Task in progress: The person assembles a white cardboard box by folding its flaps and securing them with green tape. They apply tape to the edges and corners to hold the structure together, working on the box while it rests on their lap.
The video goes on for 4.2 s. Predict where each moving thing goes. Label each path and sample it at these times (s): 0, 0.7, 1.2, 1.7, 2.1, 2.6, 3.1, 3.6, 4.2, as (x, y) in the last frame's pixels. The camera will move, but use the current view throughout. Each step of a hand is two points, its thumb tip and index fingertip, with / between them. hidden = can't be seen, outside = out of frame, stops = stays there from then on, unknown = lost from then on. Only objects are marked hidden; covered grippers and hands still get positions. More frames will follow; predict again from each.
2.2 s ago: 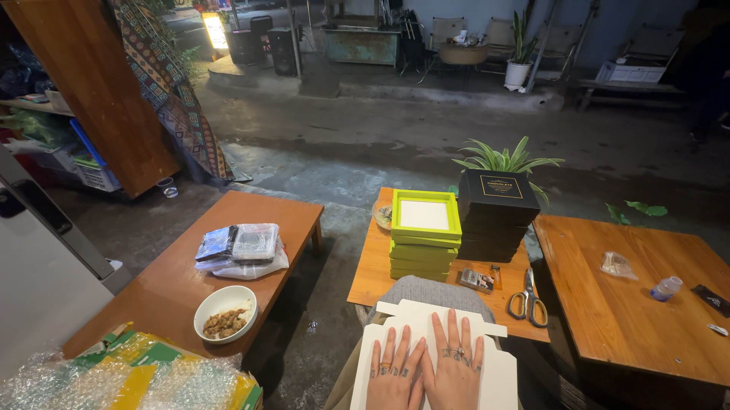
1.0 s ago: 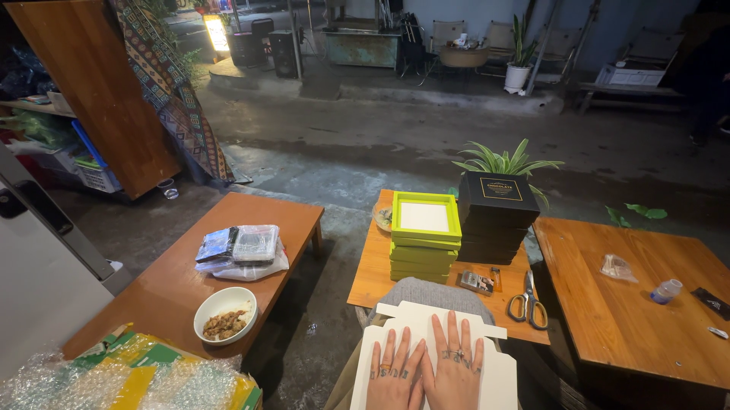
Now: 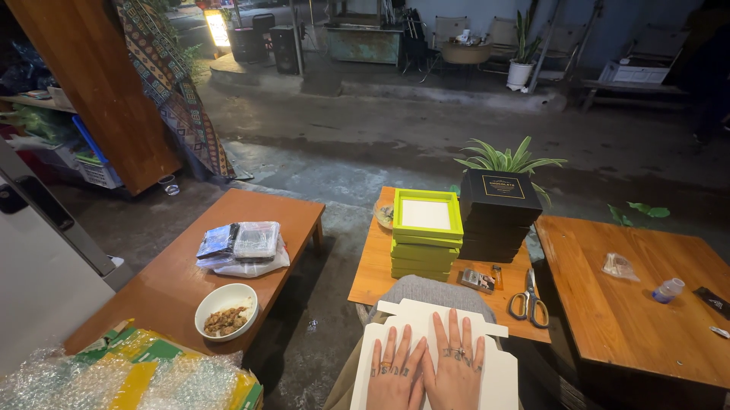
left hand: (425, 371)/(425, 337) (425, 370)/(425, 338) (424, 369)/(424, 337) (426, 369)/(425, 337) (424, 371)/(425, 338) (426, 370)/(426, 338) (426, 369)/(425, 338) (425, 369)/(425, 338) (417, 397)/(420, 359)
right hand: (425, 347)/(436, 317) (425, 347)/(437, 317) (424, 347)/(436, 317) (425, 347)/(435, 316) (425, 348)/(435, 316) (424, 347)/(436, 316) (424, 348)/(436, 317) (425, 348)/(437, 317) (464, 349)/(473, 318)

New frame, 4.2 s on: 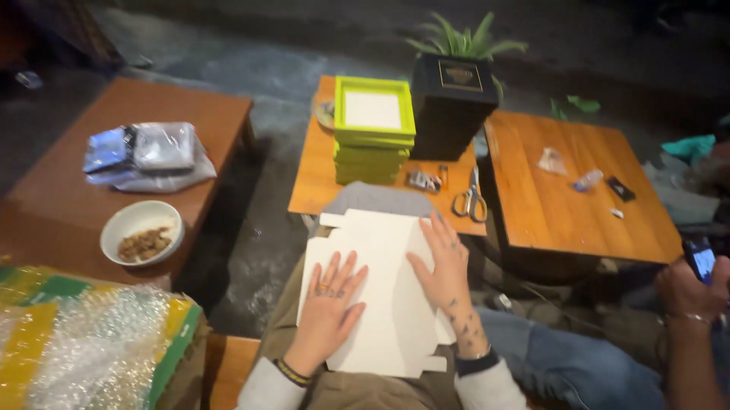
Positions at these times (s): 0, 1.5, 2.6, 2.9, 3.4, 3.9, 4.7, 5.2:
white and green cardboard box blank: (378, 293) (379, 284) (361, 281) (370, 303) (365, 300) (361, 303) (367, 300) (367, 298)
left hand: (363, 303)/(366, 268) (304, 307)/(301, 278) (355, 263)/(354, 202) (356, 261)/(362, 247) (364, 298)/(368, 261) (362, 300)/(345, 257) (368, 246)/(371, 245) (358, 277)/(364, 248)
right hand: (410, 253)/(421, 221) (418, 258)/(427, 232) (414, 249)/(417, 233) (399, 266)/(397, 253) (388, 299)/(381, 263) (395, 297)/(410, 260) (399, 253)/(401, 248) (409, 281)/(403, 255)

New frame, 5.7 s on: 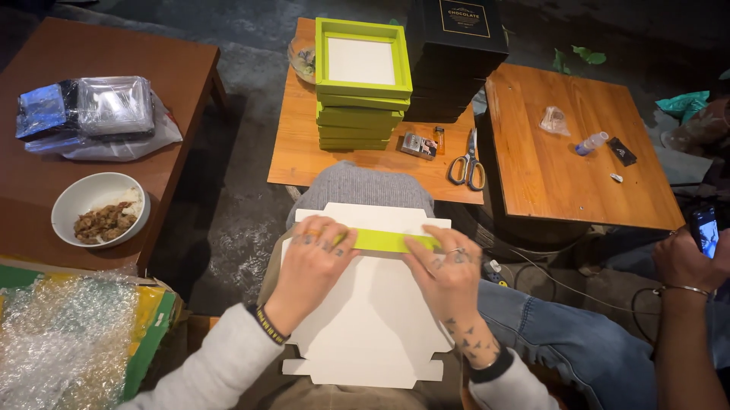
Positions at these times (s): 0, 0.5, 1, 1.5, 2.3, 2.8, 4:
white and green cardboard box blank: (367, 305) (368, 304) (368, 303) (369, 305) (371, 282) (370, 304) (375, 291)
left hand: (357, 246)/(357, 233) (374, 239)/(368, 241) (353, 234)/(324, 194) (379, 235)/(381, 219) (354, 220)/(373, 162) (366, 280)/(373, 235) (372, 225)/(366, 211)
right hand: (406, 251)/(408, 243) (385, 240)/(391, 242) (413, 242)/(464, 216) (464, 258)/(492, 245) (393, 232)/(399, 214) (383, 280)/(371, 231) (393, 228)/(397, 216)

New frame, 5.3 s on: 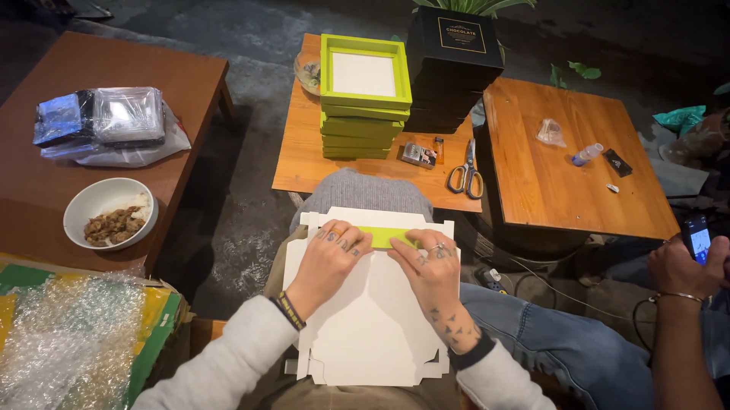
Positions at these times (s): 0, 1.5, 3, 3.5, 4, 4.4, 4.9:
white and green cardboard box blank: (372, 305) (386, 299) (365, 307) (363, 310) (367, 293) (368, 302) (367, 302)
left hand: (365, 247)/(372, 237) (371, 224)/(373, 215) (367, 283)/(363, 244) (351, 280)/(340, 241) (359, 228)/(358, 213) (359, 231)/(360, 228) (347, 263)/(348, 236)
right hand: (389, 250)/(393, 244) (441, 266)/(511, 225) (377, 282)/(368, 247) (383, 280)/(406, 241) (395, 235)/(398, 224) (395, 234)/(395, 231) (407, 269)/(413, 245)

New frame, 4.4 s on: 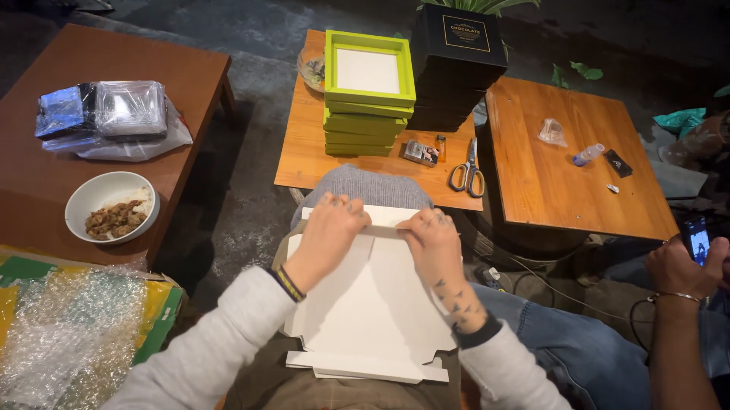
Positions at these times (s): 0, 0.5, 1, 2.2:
left hand: (363, 228)/(364, 225) (351, 260)/(353, 232) (371, 243)/(374, 243) (341, 230)/(326, 209)
right hand: (399, 231)/(400, 228) (411, 267)/(418, 242) (401, 244)/(401, 243) (426, 264)/(439, 257)

